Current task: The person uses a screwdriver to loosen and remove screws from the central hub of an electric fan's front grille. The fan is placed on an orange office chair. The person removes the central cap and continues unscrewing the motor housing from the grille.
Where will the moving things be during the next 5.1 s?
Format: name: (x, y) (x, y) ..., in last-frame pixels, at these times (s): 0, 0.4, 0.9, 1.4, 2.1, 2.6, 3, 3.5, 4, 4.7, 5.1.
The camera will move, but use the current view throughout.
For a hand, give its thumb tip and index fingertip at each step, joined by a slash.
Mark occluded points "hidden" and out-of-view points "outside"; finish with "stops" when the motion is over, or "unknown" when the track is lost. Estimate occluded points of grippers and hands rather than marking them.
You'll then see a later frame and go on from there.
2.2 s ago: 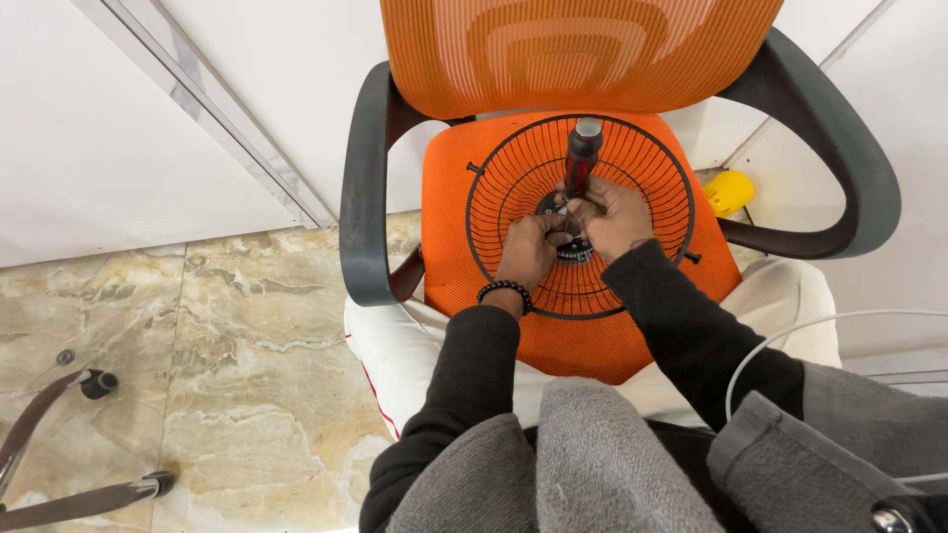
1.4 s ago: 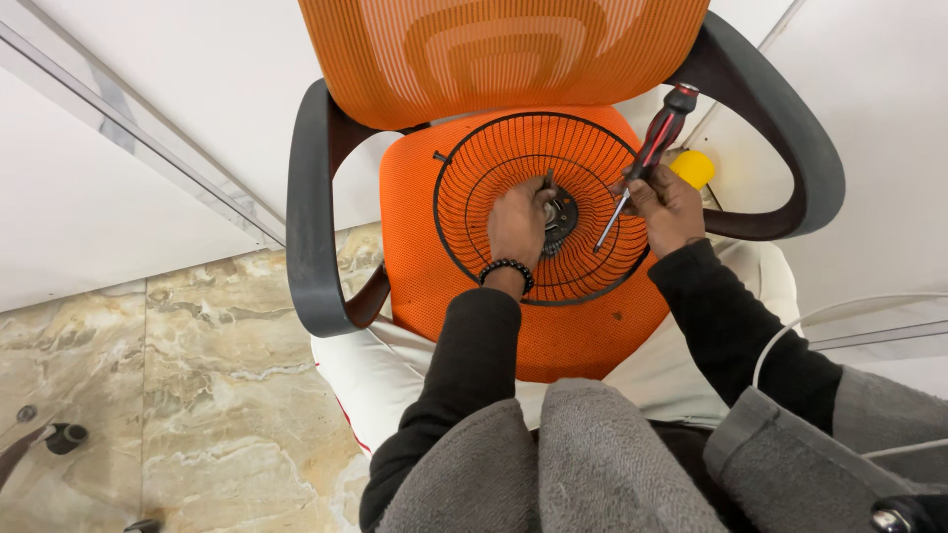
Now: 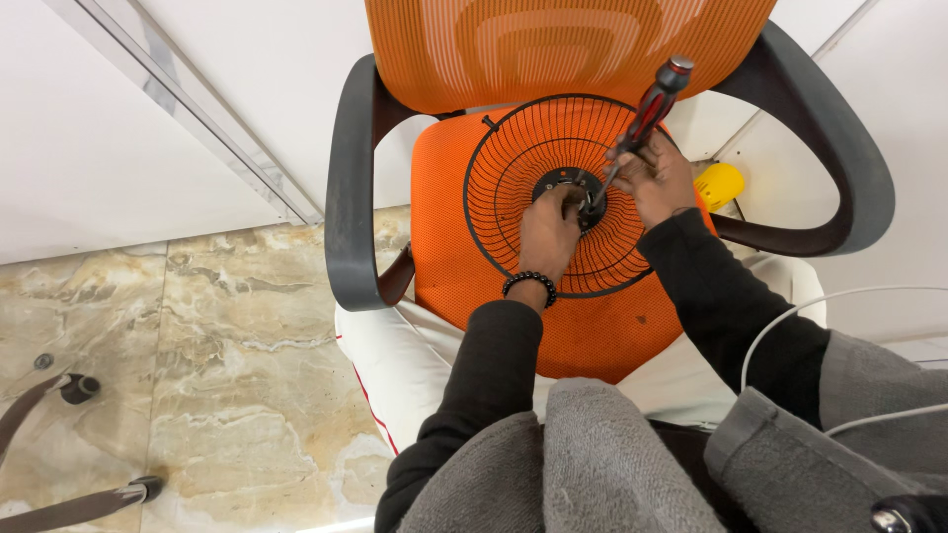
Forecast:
red and black screwdriver: (638, 130) (630, 146) (627, 140) (633, 150) (630, 149) (628, 154) (632, 150) (608, 145) (617, 154) (611, 148) (623, 149)
left hand: (575, 205)/(580, 193) (590, 206)/(597, 194) (590, 210)/(594, 203) (592, 215)/(597, 203) (599, 215)/(597, 205) (597, 214)/(599, 207) stops
right hand: (619, 152)/(622, 140) (594, 167)/(607, 142) (605, 175)/(619, 136) (600, 176)/(606, 147) (605, 181)/(621, 155) (599, 182)/(616, 148) (597, 179)/(616, 150) (595, 180)/(601, 152) (594, 182)/(606, 155) (598, 181)/(603, 145) (601, 179)/(605, 143)

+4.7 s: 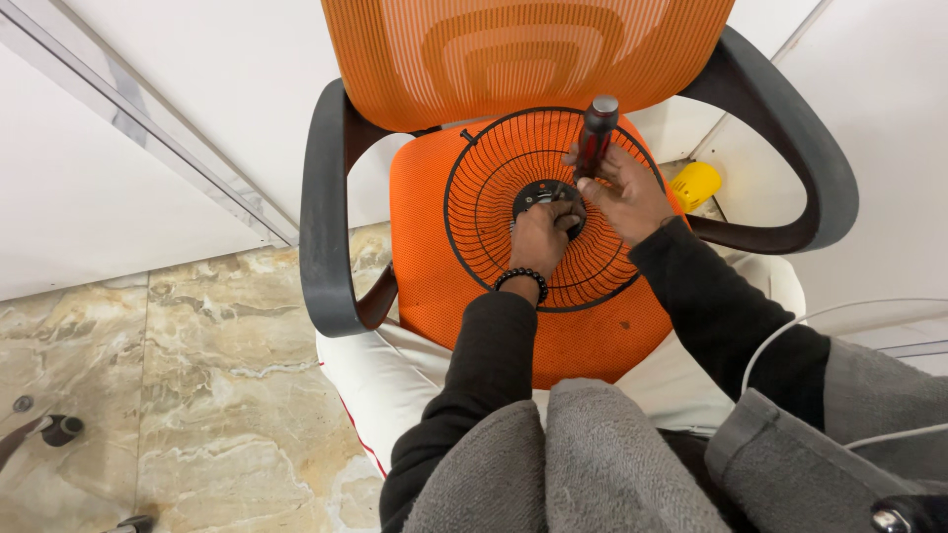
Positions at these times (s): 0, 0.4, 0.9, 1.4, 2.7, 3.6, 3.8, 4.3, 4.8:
right hand: (579, 186)/(582, 151) (581, 185)/(583, 149) (577, 189)/(583, 157) (576, 189)/(583, 156) (584, 187)/(601, 152) (583, 188)/(599, 154) (582, 186)/(584, 157) (584, 182)/(583, 150) (579, 183)/(597, 162)

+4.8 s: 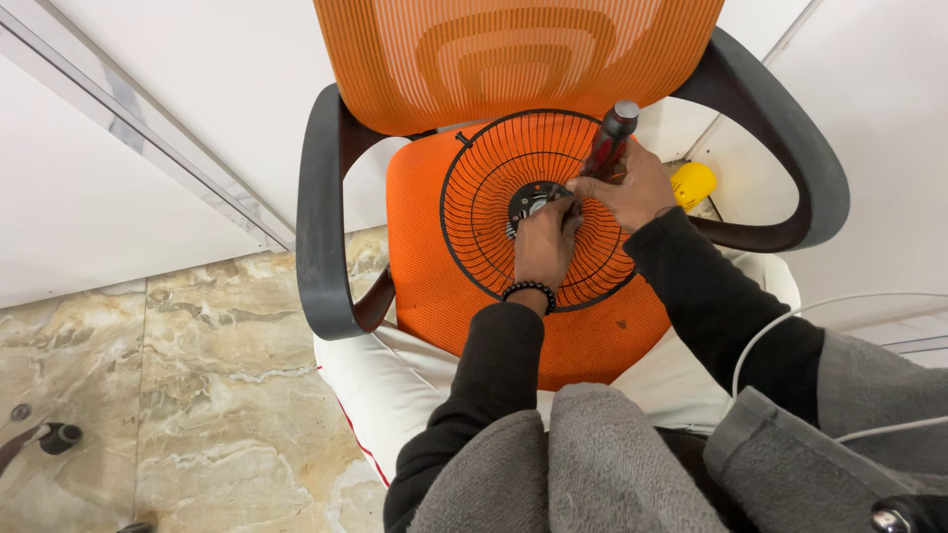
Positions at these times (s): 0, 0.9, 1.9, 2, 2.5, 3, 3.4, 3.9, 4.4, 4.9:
red and black screwdriver: (600, 154) (596, 154) (595, 158) (607, 149) (619, 133) (610, 129) (606, 133) (595, 129) (599, 132) (587, 136)
left hand: (576, 218)/(573, 201) (572, 216)/(572, 206) (566, 219)/(569, 209) (567, 219)/(563, 211) (571, 234)/(542, 195) stops
right hand: (573, 185)/(591, 164) (578, 185)/(592, 156) (574, 187)/(586, 162) (582, 177)/(599, 156) (598, 145)/(610, 135) (590, 144)/(604, 133) (574, 148)/(595, 130) (566, 148)/(575, 131) (576, 147)/(580, 127) (570, 158)/(587, 132)

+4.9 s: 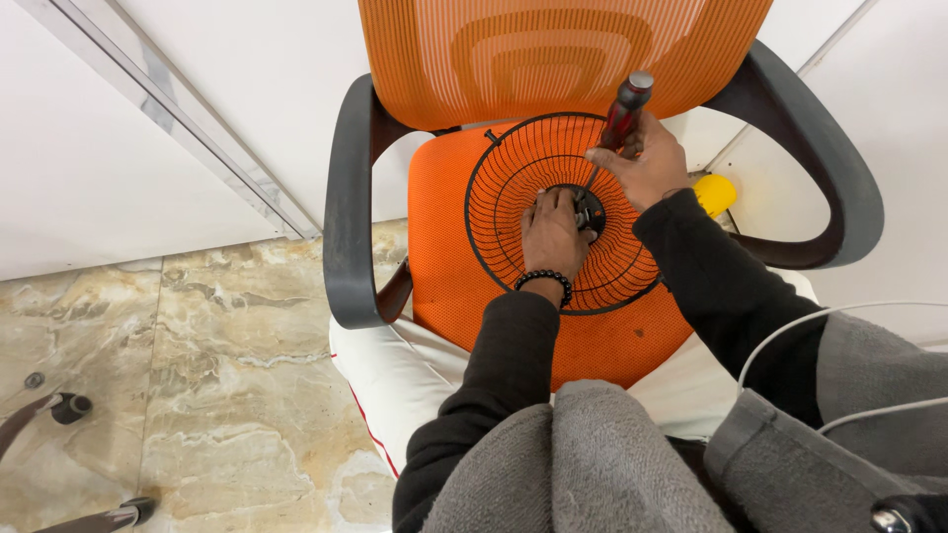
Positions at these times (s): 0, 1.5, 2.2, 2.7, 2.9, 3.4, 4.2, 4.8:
left hand: (591, 238)/(569, 198) (579, 208)/(572, 202) (590, 239)/(572, 198) stops
right hand: (595, 158)/(614, 132) (600, 160)/(618, 145) (604, 148)/(608, 122) (600, 154)/(615, 139) (599, 146)/(609, 130) (613, 141)/(619, 116) (610, 145)/(618, 123) (602, 151)/(613, 135)

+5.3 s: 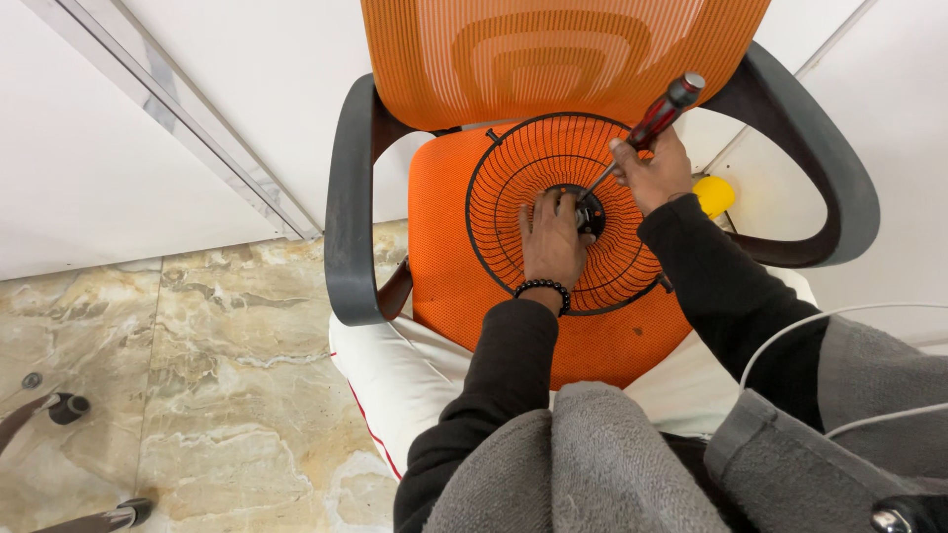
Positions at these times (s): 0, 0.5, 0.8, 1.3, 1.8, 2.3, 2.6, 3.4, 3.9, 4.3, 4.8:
red and black screwdriver: (643, 135) (604, 122) (592, 126) (575, 128) (576, 121) (576, 124) (573, 122) (558, 123) stops
left hand: (588, 241)/(570, 196) (576, 243)/(532, 194) (577, 243)/(533, 194) (577, 244)/(536, 194) (579, 246)/(540, 197) (579, 245)/(542, 199) (578, 245)/(542, 199) (577, 244)/(549, 208) stops
right hand: (615, 144)/(633, 133) (578, 137)/(590, 129) (568, 142)/(582, 136) (555, 151)/(557, 129) (558, 146)/(570, 119) (556, 146)/(568, 127) (558, 145)/(558, 117) (547, 148)/(555, 123) (546, 145)/(550, 120) (543, 151)/(565, 117) (553, 138)/(555, 114)

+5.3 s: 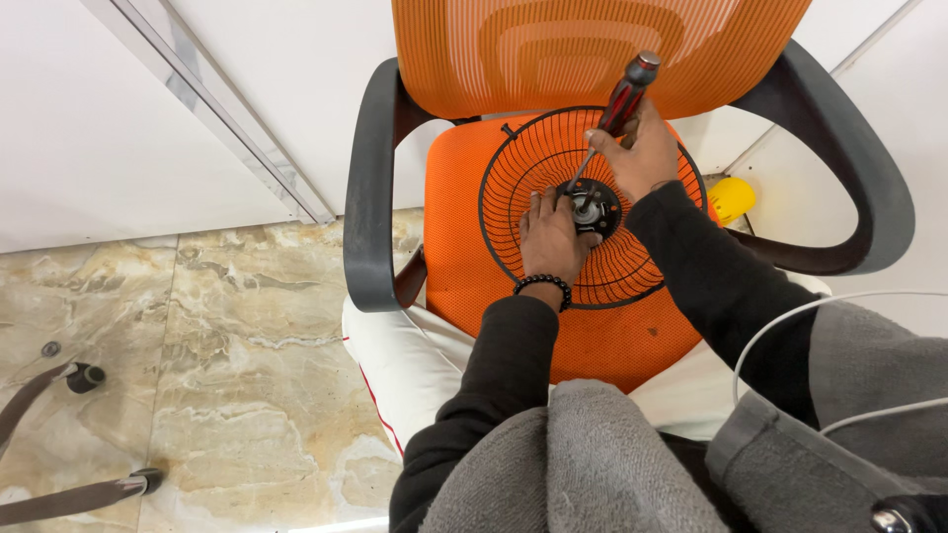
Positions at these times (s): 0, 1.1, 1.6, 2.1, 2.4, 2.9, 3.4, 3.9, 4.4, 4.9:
red and black screwdriver: (613, 120) (651, 140) (634, 144) (651, 147) (652, 142) (649, 144) (649, 145) (653, 138) (645, 143) (643, 148)
right hand: (593, 139)/(617, 113) (632, 161)/(649, 122) (613, 156)/(638, 127) (626, 162)/(651, 123) (632, 155)/(639, 129) (622, 159)/(638, 143) (623, 167)/(647, 142) (621, 160)/(638, 146) (617, 170)/(625, 147) (620, 175)/(627, 151)

